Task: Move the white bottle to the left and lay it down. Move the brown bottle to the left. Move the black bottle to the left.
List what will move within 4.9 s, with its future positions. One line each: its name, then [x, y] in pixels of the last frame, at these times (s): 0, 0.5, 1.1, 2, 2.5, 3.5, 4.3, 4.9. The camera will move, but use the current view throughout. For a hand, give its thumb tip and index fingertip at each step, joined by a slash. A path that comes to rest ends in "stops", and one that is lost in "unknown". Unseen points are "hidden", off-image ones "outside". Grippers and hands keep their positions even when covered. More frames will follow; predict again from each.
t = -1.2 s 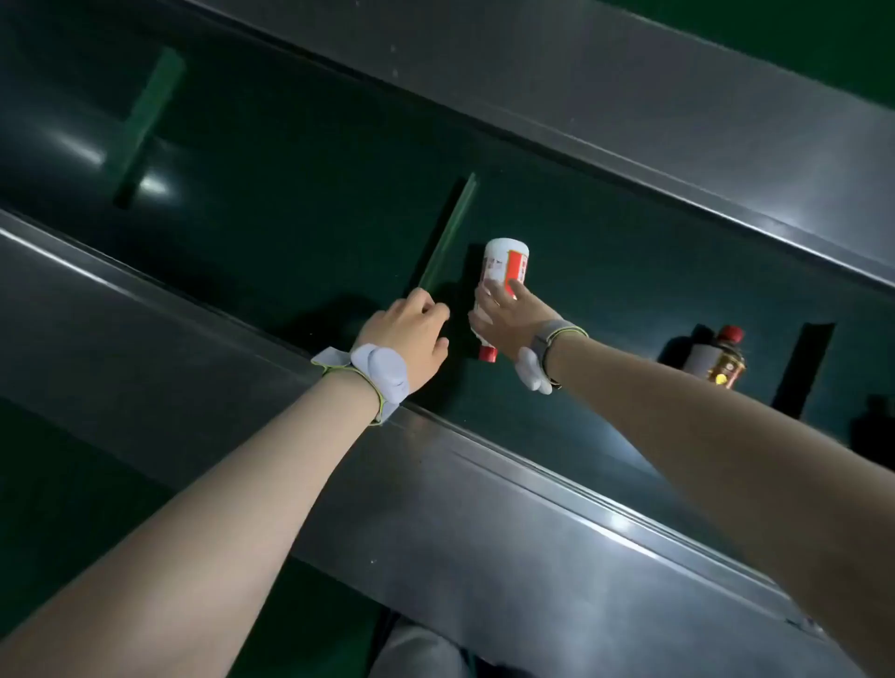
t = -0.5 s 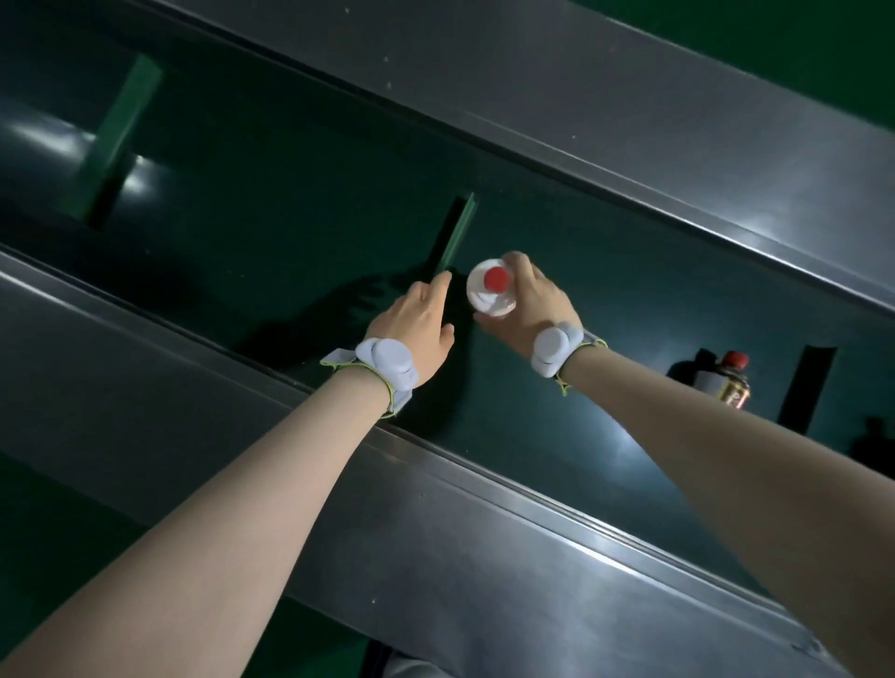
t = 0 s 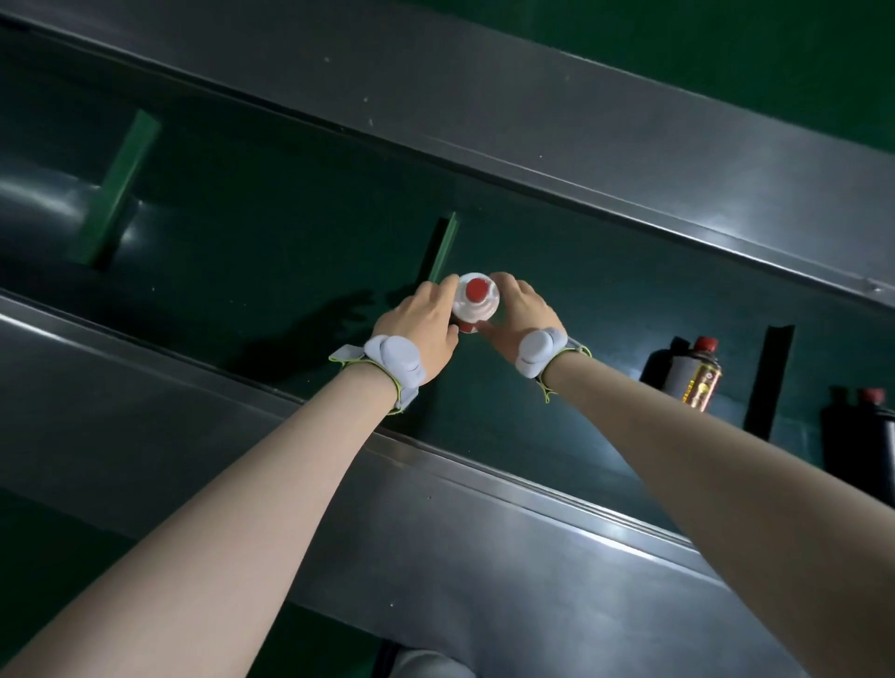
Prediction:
brown bottle with red cap: [692, 380] [692, 380] [682, 385] [717, 396] stops
black bottle with red cap: [878, 450] [878, 450] [878, 450] [878, 450] [878, 450] [893, 456] [867, 424] outside
left hand: [452, 324]/[449, 278] [562, 325]/[563, 297] [602, 392]/[598, 371] [660, 407]/[654, 376] [787, 490]/[771, 438] outside/[881, 507] [894, 496]/[865, 460] outside
right hand: [475, 320]/[490, 285] [607, 339]/[618, 310] [664, 386]/[690, 401] [732, 417]/[758, 412] outside outside outside outside

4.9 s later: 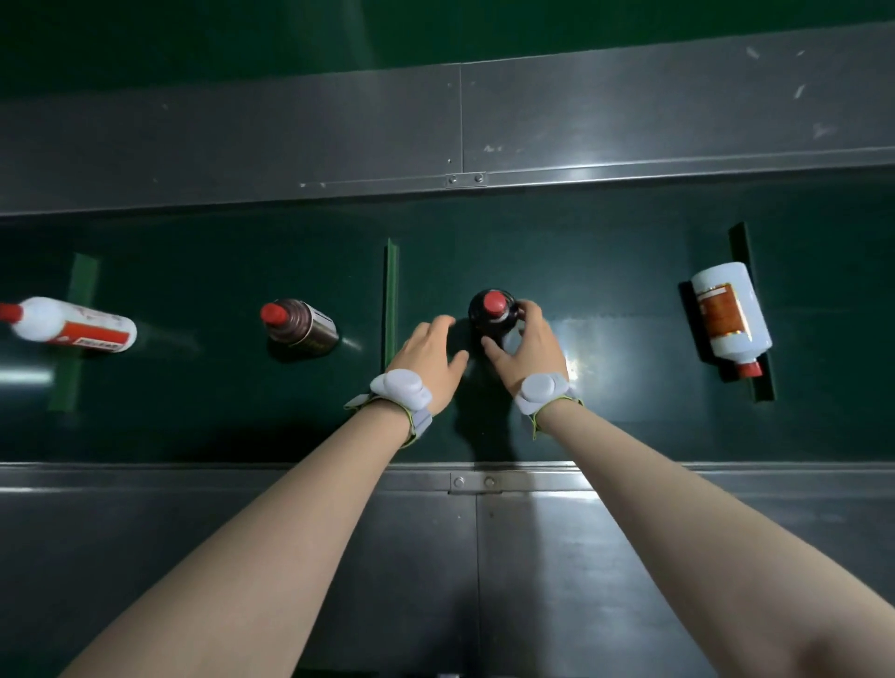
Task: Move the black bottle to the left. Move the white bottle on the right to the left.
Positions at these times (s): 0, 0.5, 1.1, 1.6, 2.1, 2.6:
left hand: [463, 349]/[449, 319] [503, 424]/[487, 380] [639, 503]/[613, 455] [675, 396]/[656, 372] [631, 377]/[613, 354] [713, 330]/[695, 304]
right hand: [484, 341]/[511, 312] [552, 413]/[578, 378] [711, 511]/[732, 468] [755, 385]/[789, 364] [723, 344]/[763, 323] [741, 328]/[750, 299]

